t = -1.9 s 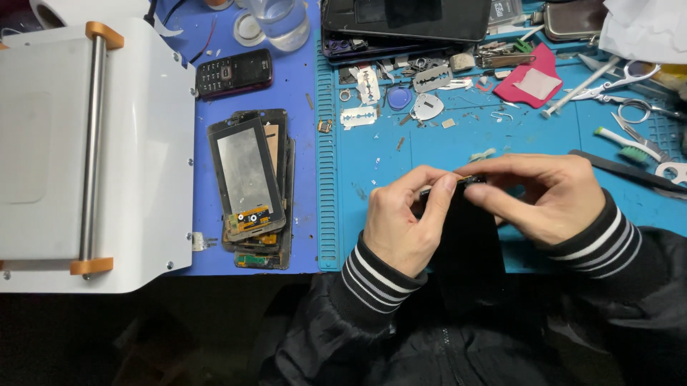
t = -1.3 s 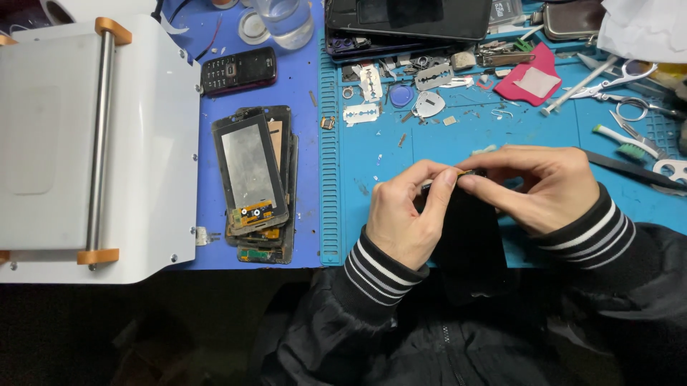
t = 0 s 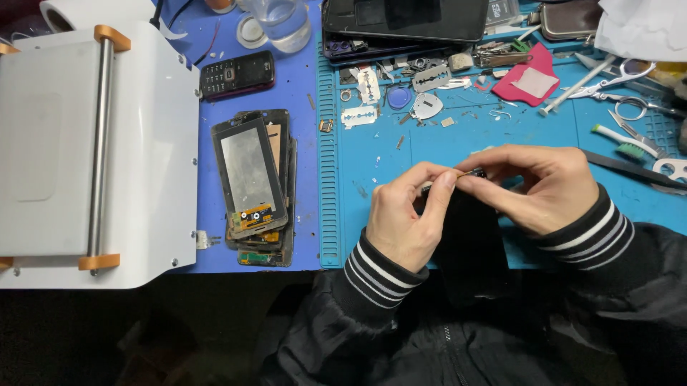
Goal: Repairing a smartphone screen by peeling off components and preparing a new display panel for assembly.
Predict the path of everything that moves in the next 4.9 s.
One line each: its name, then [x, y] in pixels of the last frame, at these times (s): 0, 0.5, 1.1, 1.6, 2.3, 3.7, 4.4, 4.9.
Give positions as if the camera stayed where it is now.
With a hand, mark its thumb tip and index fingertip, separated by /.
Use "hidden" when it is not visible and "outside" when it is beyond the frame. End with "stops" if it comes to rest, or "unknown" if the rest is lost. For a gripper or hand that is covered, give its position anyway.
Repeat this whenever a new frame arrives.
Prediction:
right hand: [461, 184]/[459, 168] [460, 185]/[454, 169] [468, 176]/[461, 169] [482, 169]/[468, 154] [463, 176]/[459, 170] [498, 167]/[469, 167] [463, 165]/[478, 182] [471, 153]/[490, 180]

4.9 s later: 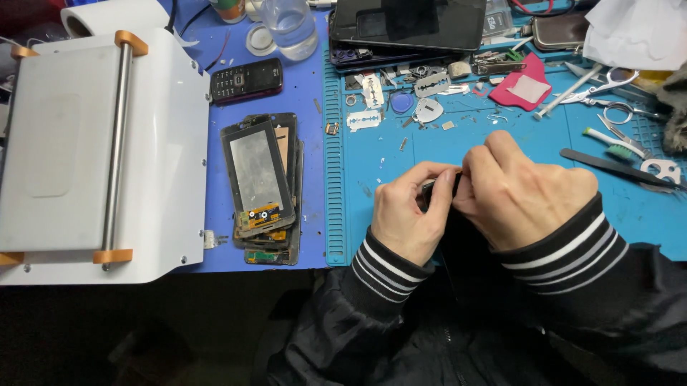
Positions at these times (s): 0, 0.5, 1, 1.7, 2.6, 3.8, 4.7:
right hand: [473, 156]/[492, 181] [468, 189]/[470, 167] [478, 179]/[472, 171] [472, 183]/[463, 175] [467, 194]/[467, 177] [462, 193]/[472, 179] [489, 169]/[475, 178]

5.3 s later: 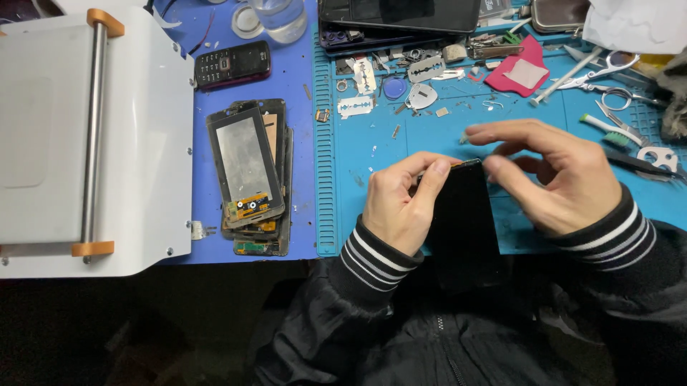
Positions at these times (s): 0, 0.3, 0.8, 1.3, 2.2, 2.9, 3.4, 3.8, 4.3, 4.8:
phone display panel with orange flex cable: [464, 225] [464, 227] [461, 227] [464, 213] [464, 213] [530, 146] [419, 161] [412, 159] stops
left hand: [445, 161]/[462, 169] [445, 162]/[464, 170] [456, 165]/[451, 183] [468, 184]/[465, 152] [466, 180]/[461, 149] [414, 171]/[417, 107] [415, 129]/[467, 136] [409, 129]/[452, 124] [404, 128]/[453, 117] [405, 128]/[452, 116]
right hand: [490, 159]/[474, 141] [481, 155]/[473, 154] [470, 160]/[475, 165] [513, 149]/[504, 148] [562, 198]/[549, 131] [600, 229]/[606, 205] [517, 162]/[514, 163] [478, 196]/[479, 189] [471, 201]/[472, 194] [476, 199]/[468, 198]

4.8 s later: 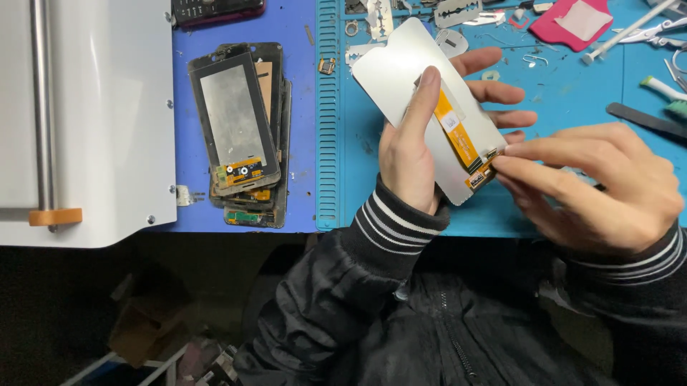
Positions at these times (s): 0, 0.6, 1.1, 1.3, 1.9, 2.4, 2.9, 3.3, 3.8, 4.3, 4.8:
phone display panel with orange flex cable: [432, 110] [437, 112] [436, 111] [449, 115] [490, 121] [465, 117] [458, 114] [464, 111] [460, 116] [451, 131] [465, 129]
black curved tweezers: [651, 122] [651, 122] [651, 122] [651, 122] outside outside [620, 195] [609, 198] [605, 205] [617, 224] [598, 228]
left hand: [430, 71]/[493, 58] [438, 69]/[494, 60] [434, 69]/[494, 53] [457, 78]/[515, 58] [489, 87]/[540, 109] [470, 82]/[502, 40] [465, 79]/[498, 40] [476, 83]/[506, 45] [466, 80]/[505, 50] [482, 107]/[483, 71] [518, 114]/[492, 72]
right hand: [507, 165]/[497, 163] [508, 181]/[490, 168] [599, 130]/[598, 106] [684, 161]/[667, 144] outside outside/[629, 182] [556, 169]/[577, 178] [532, 187]/[583, 200] [534, 183]/[568, 210] [552, 194]/[569, 209] [531, 185]/[550, 196]

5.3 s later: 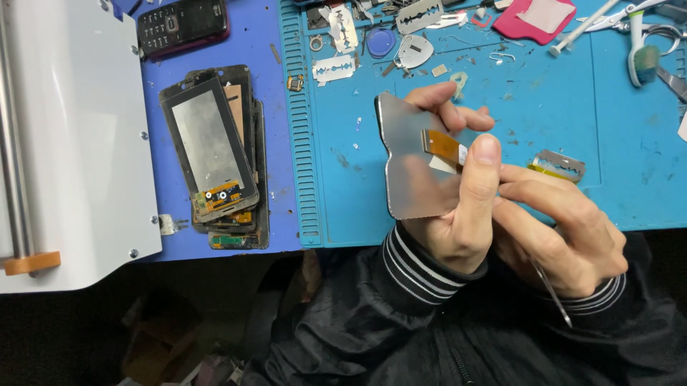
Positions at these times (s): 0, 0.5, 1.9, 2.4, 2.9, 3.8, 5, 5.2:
phone display panel with orange flex cable: [432, 157] [429, 162] [452, 179] [462, 181] [458, 179] [451, 173] [563, 265] [531, 257]
black curved tweezers: [535, 266] [555, 256] [677, 242] [603, 246] [558, 237] hidden [634, 154] [634, 154]
left hand: [486, 142]/[455, 91] [491, 153]/[454, 99] [506, 170]/[471, 132] [515, 173]/[499, 135] [512, 173]/[495, 132] [502, 166]/[476, 128] [550, 184]/[542, 129] [557, 178]/[558, 138]
right hand: [485, 200]/[487, 202] [508, 202]/[511, 197] [632, 185]/[650, 197] [548, 171]/[551, 144] [534, 175]/[538, 155] [581, 126]/[604, 109] [599, 234]/[576, 216] [623, 185]/[616, 175]

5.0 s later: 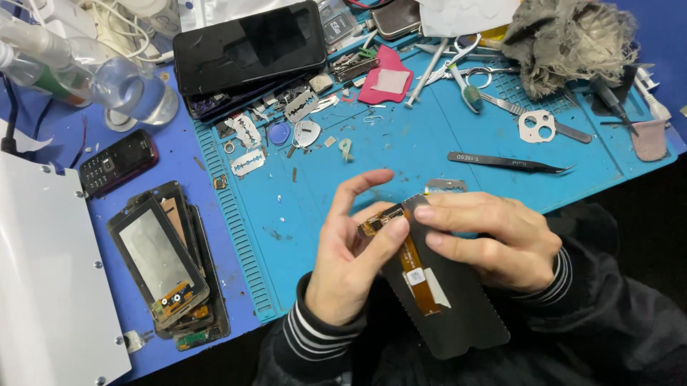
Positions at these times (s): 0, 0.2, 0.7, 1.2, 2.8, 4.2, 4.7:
phone display panel with orange flex cable: [438, 281] [418, 282] [414, 277] [424, 285] [403, 276] [400, 265] [403, 268]
dirty grey rag: [569, 45] [569, 45] [569, 45] [560, 34] hidden hidden hidden
metal scalpel: hidden hidden hidden hidden [524, 182] [456, 203] [455, 207]
left hand: [399, 222]/[391, 179] [407, 215]/[403, 183] [404, 216]/[399, 182] [423, 227]/[407, 199] [405, 233]/[399, 196] [376, 223]/[388, 183] [371, 214]/[392, 188]
right hand: [450, 247]/[431, 239] [455, 204]/[447, 199] [478, 99]/[460, 83] [589, 51]/outside [551, 184]/[505, 169] [452, 194]/[454, 203] [451, 198]/[447, 204]

